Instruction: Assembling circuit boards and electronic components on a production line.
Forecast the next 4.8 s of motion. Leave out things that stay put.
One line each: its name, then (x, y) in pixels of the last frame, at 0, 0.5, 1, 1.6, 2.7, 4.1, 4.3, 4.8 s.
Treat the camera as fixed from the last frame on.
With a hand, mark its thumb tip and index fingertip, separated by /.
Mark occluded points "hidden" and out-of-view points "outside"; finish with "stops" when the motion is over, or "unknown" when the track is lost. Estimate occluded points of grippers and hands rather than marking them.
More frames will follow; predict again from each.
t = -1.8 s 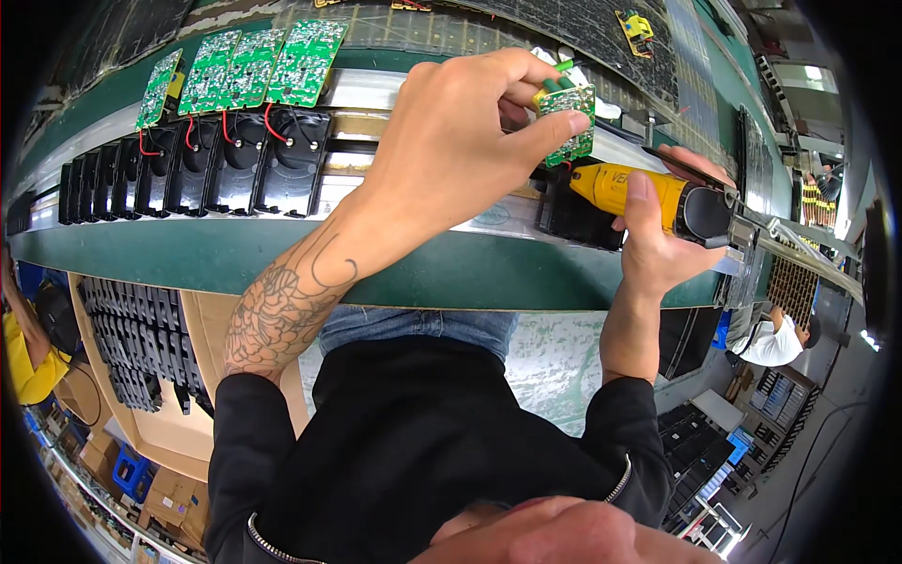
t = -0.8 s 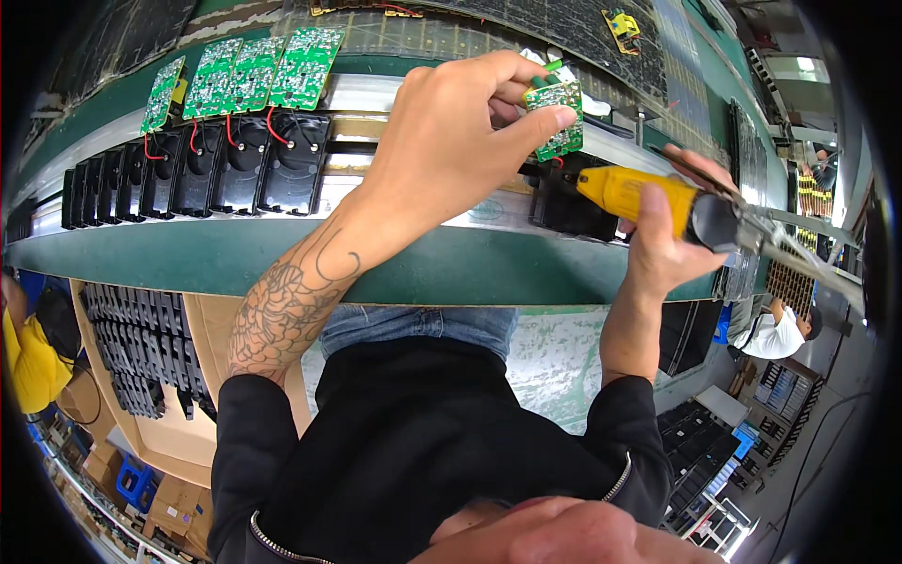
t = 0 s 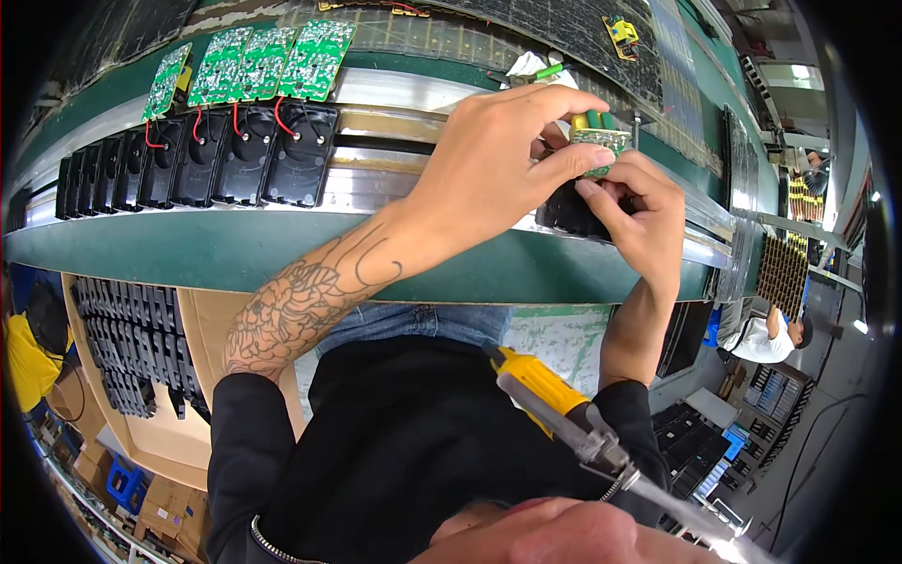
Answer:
yellow air-powered hand tool: (550, 395) (550, 395) (550, 395) (550, 395) (661, 199) (681, 231) (659, 345) (576, 389)
green circuit board with wires: (600, 148) (612, 142) (612, 143) (603, 145) (602, 147) (591, 141) (594, 121) (538, 105)
black plastic housing: (567, 209) (567, 209) (567, 209) (567, 209) (567, 209) (567, 209) (567, 209) (497, 167)
left hand: (595, 163)/(598, 116) (613, 152)/(607, 107) (611, 155)/(604, 108) (603, 155)/(591, 110) (595, 158)/(583, 113) (592, 158)/(580, 103) (585, 168)/(576, 104) (505, 223)/(494, 204)
right hand: (590, 185)/(593, 181) (596, 185)/(601, 180) (597, 184)/(602, 180) (607, 188)/(614, 174) (672, 195)/(704, 161) (710, 253)/(740, 209) (635, 411)/(665, 330) (646, 236)/(649, 230)

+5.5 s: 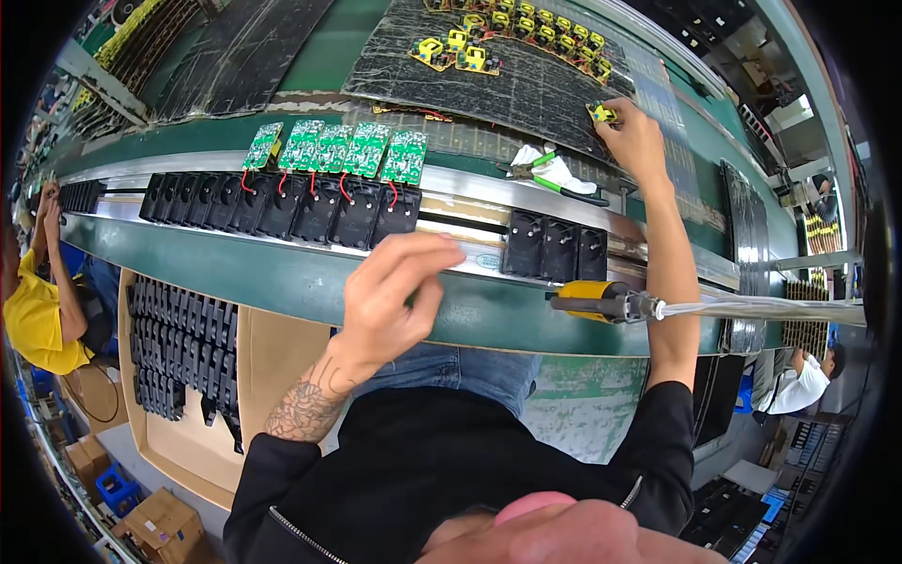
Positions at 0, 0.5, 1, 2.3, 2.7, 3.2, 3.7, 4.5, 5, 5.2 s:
yellow air-powered hand tool: (598, 299) (598, 299) (598, 299) (598, 299) (598, 299) (598, 299) (598, 299) (524, 367) (634, 236) (623, 240)
green circuit board with wires: (603, 116) (573, 163) (561, 161) (541, 179) (535, 186) (534, 197) (541, 210) stops
left hand: (446, 272)/(460, 247) (571, 151)/(576, 148) (550, 141)/(553, 141) (537, 179)/(524, 153) (532, 186)/(521, 158) (522, 197)/(517, 162) (540, 212)/(534, 182) (539, 212)/(522, 178) stops
right hand: (599, 128)/(611, 110) (589, 238)/(596, 193) (570, 221)/(571, 203) (536, 232)/(537, 228) (534, 233)/(535, 229) (529, 235)/(539, 235) (576, 247)/(577, 227) (541, 398)/(531, 358) (639, 236)/(675, 202) (614, 238)/(649, 200)

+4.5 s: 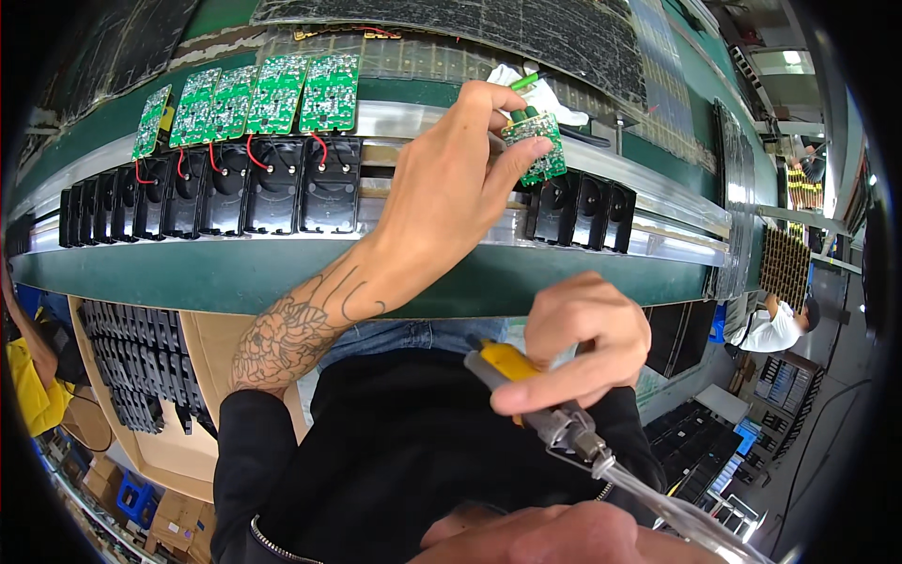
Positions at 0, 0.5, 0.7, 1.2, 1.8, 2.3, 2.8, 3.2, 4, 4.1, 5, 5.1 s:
yellow air-powered hand tool: (524, 384) (650, 196) (636, 199) (625, 199) (625, 198) (591, 388) (560, 377) (560, 377) (560, 377) (560, 377) (559, 342) (597, 349)
green circuit board with wires: (534, 147) (532, 149) (536, 150) (537, 152) (534, 151) (537, 141) (585, 139) (583, 145) (600, 149) (601, 148) (587, 155) (583, 153)
left hand: (533, 156)/(511, 110) (531, 150)/(508, 107) (528, 150)/(507, 107) (533, 152)/(510, 110) (529, 153)/(508, 110) (532, 141)/(520, 109) (587, 138)/(570, 100) (589, 150)/(563, 112) (585, 160)/(567, 118) (583, 160)/(566, 118) (577, 161)/(554, 128) (571, 158)/(546, 127)
right hand: (542, 409)/(534, 373) (658, 199)/(697, 161) (626, 197)/(667, 152) (615, 203)/(652, 156) (608, 199)/(653, 153) (605, 402)/(602, 365) (583, 203)/(583, 196) (591, 197)/(594, 194) (589, 197)/(596, 192) (589, 197)/(596, 191) (567, 384)/(563, 339) (571, 382)/(579, 329)

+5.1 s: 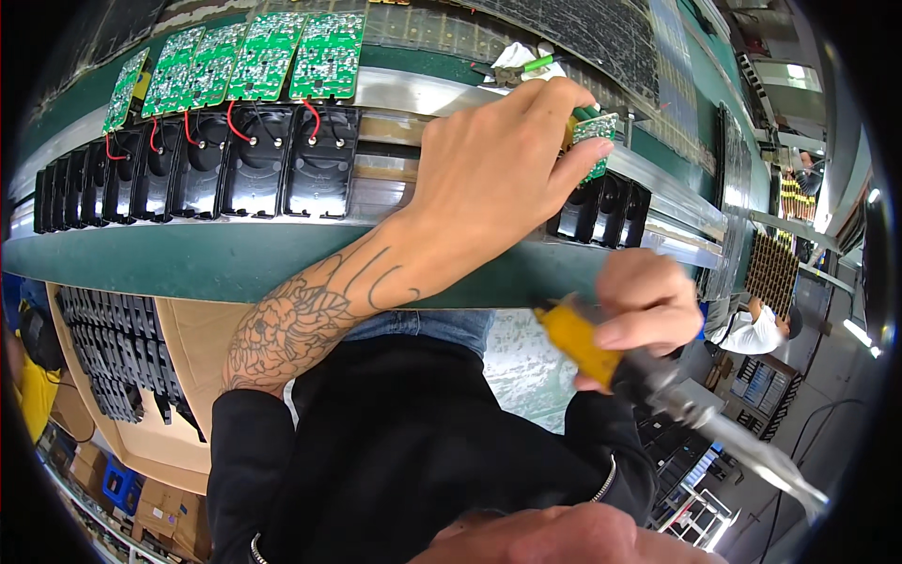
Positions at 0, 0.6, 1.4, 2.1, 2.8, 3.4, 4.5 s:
yellow air-powered hand tool: (603, 354) (669, 210) (664, 205) (553, 420) stops
green circuit board with wires: (593, 144) (599, 155) (597, 153) (620, 129) (504, 85) (416, 53) (416, 53)
black plastic housing: (575, 211) (575, 211) (575, 211) (575, 211) (476, 163) (390, 159) (390, 159)
green circuit board with wires: hidden hidden hidden hidden outside outside (651, 104)
left hand: (590, 149)/(566, 113) (589, 158)/(579, 123) (591, 155)/(574, 124) (619, 126)/(611, 89) (480, 237)/(493, 192) (411, 272)/(426, 266) (665, 121)/(641, 86)
right hand: (573, 386)/(589, 334) (665, 209)/(700, 160) (656, 208)/(686, 161) (575, 253)/(586, 225) (583, 221)/(588, 210) outside (643, 183)/(654, 161)

